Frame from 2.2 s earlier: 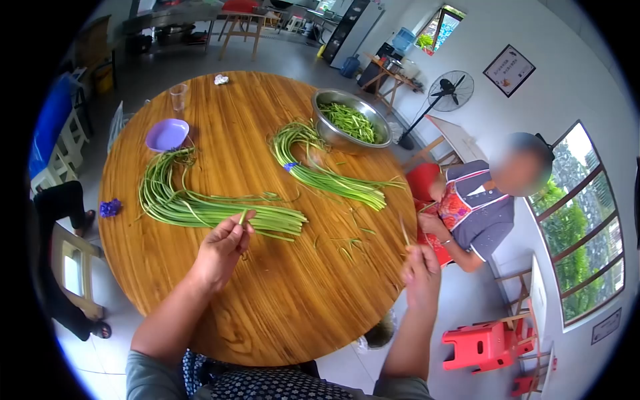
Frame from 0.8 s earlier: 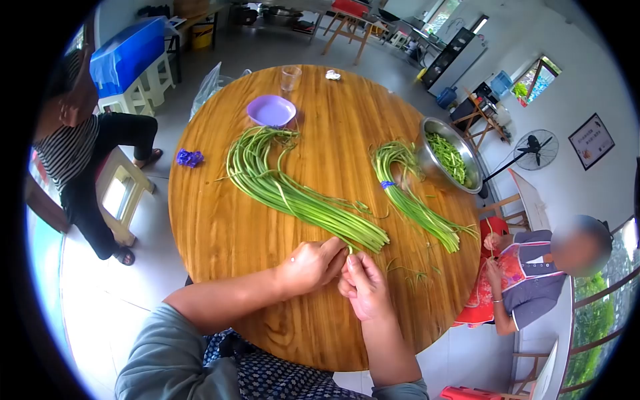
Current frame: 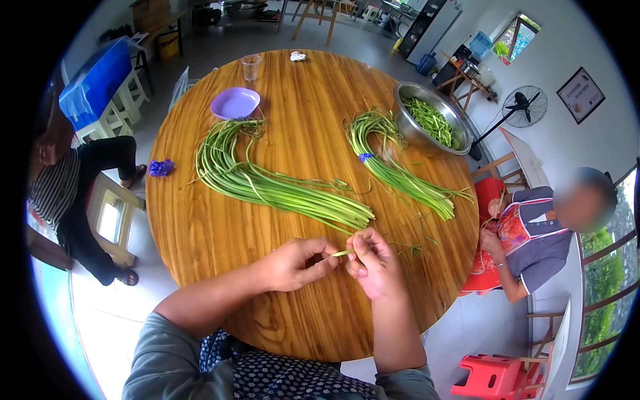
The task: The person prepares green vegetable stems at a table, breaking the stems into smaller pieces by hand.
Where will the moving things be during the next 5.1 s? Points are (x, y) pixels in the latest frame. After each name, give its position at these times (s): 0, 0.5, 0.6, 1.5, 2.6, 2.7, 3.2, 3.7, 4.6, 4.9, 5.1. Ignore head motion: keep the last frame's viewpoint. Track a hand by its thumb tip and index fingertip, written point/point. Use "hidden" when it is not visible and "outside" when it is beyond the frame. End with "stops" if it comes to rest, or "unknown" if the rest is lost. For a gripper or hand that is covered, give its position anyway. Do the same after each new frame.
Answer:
green garlic scape with thin tip: (340, 254) (340, 252) (338, 254) (340, 249) (339, 242) (340, 242) (332, 236) (335, 238) (338, 249) (329, 231) (327, 232)
handful of short green stem pieces: hidden hidden hidden hidden hidden hidden (363, 248) (355, 254) (460, 123) hidden hidden
left hand: (334, 265)/(334, 262) (331, 265)/(332, 266) (330, 264)/(332, 266) (332, 259)/(327, 259) (333, 252)/(334, 243) (331, 252)/(332, 242) (327, 242)/(328, 233) (328, 244)/(331, 235) (332, 255)/(332, 245) (323, 242)/(318, 232) (325, 240)/(322, 234)
right hand: (361, 237)/(357, 240) (357, 240)/(352, 241) (358, 238)/(351, 238) (340, 245)/(345, 252) (350, 236)/(350, 242) (350, 237)/(349, 243) (351, 239)/(348, 238) (336, 242)/(341, 234) (477, 108)/(471, 112) (400, 152)/(389, 147) (339, 232)/(337, 229)

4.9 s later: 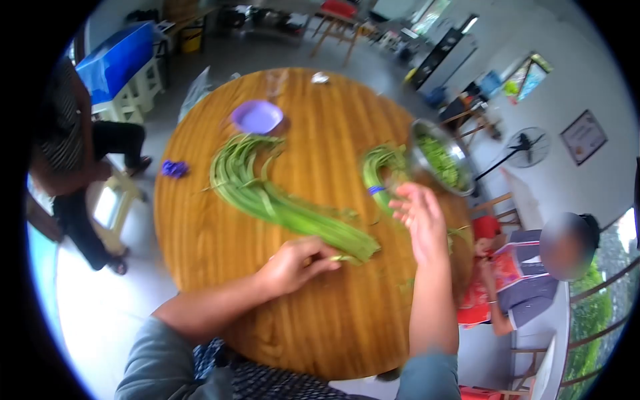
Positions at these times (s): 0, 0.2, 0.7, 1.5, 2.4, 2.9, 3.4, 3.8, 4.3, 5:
green garlic scape with thin tip: (342, 259) (341, 260) (367, 308) hidden hidden hidden hidden hidden hidden hidden
left hand: (336, 269)/(331, 259) (338, 267)/(335, 261) (359, 310)/(363, 299) (320, 279)/(321, 265) (87, 292)/(141, 266) (368, 306)/(377, 260) (361, 299)/(362, 259) (359, 296)/(359, 257) stops
right hand: (417, 193)/(406, 186) (354, 261)/(351, 259) (370, 325)/(371, 312) (432, 369)/(432, 367) (447, 300)/(434, 286) unknown

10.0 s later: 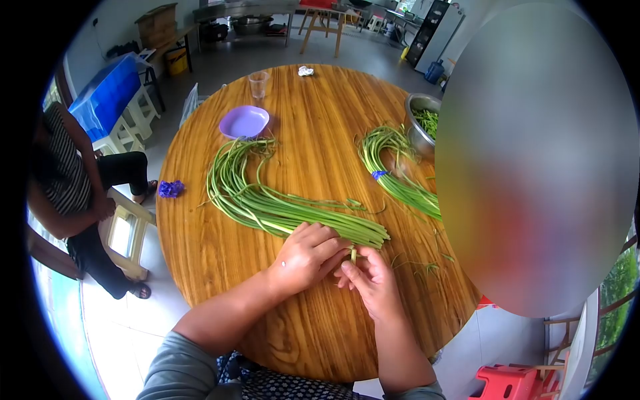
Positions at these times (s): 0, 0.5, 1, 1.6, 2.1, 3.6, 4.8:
long green garlic scape with pale end: (298, 234) (299, 236) (296, 235) (296, 232) (281, 238) (266, 232) (245, 215)
long thin pale strip of scape skin: hidden hidden hidden hidden (339, 241) (312, 261) (284, 273)
left hand: (341, 255)/(345, 245) (342, 257)/(347, 246) (339, 249)/(342, 241) (335, 244)/(334, 237) (325, 234)/(335, 223) (317, 217)/(319, 203) (296, 197)/(290, 182)
right hand: (347, 264)/(346, 257) (377, 251)/(370, 249) (389, 252)/(389, 246) (360, 262)/(366, 246) (348, 265)/(349, 256) (325, 288)/(322, 278) (312, 313)/(306, 307)

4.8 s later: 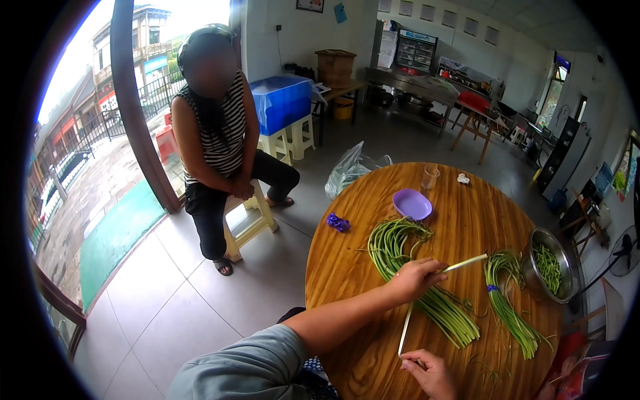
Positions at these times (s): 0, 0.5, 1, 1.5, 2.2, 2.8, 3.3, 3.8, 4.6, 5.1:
long green garlic scape with pale end: (402, 274) (404, 273) (412, 252) (401, 194) (434, 192) (382, 292) (379, 293) (376, 294) (382, 290) (382, 290)
long thin pale strip of scape skin: (406, 326) (401, 331) (384, 349) (395, 371) outside hidden hidden hidden hidden hidden
left hand: (444, 278)/(444, 267) (440, 276)/(444, 267) (436, 244)/(436, 236) (423, 118)/(431, 114) (475, 231)/(484, 230) (418, 333)/(430, 328) unknown
right hand: (407, 362)/(404, 356) (402, 366)/(399, 360) (387, 391)/(385, 384) outside unknown

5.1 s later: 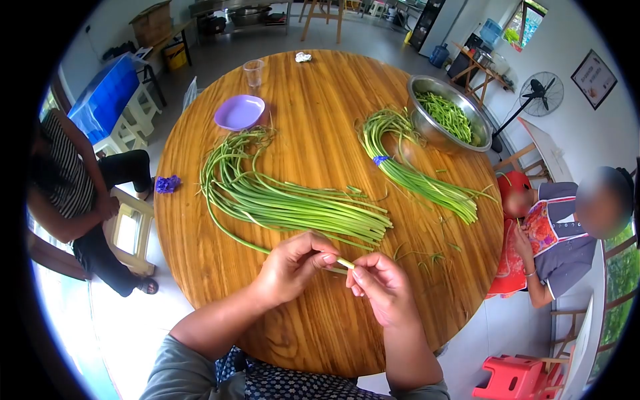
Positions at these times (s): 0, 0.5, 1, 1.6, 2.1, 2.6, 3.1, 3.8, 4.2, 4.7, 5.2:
short pale stem piece: (343, 262) (343, 265) (349, 262) (320, 227) (340, 249) (350, 263) (348, 262) (318, 225) (333, 251) (346, 260) (346, 267)
left hand: (331, 259)/(332, 255) (329, 259)/(337, 259) (332, 260)/(340, 259) (313, 240)/(319, 240) (330, 258)/(341, 255) (338, 270)/(345, 264) (330, 267)/(340, 260) (310, 235)/(322, 234) (326, 251)/(340, 252) (332, 265)/(337, 260) (333, 270)/(339, 268)
right hand: (359, 272)/(356, 267) (351, 276)/(355, 273) (365, 269)/(372, 248) (368, 269)/(373, 252) (376, 264)/(379, 256) (362, 269)/(359, 265) (358, 269)/(357, 264) (376, 265)/(373, 261) (379, 260)/(375, 256) (358, 267)/(355, 263) (358, 272)/(358, 269)

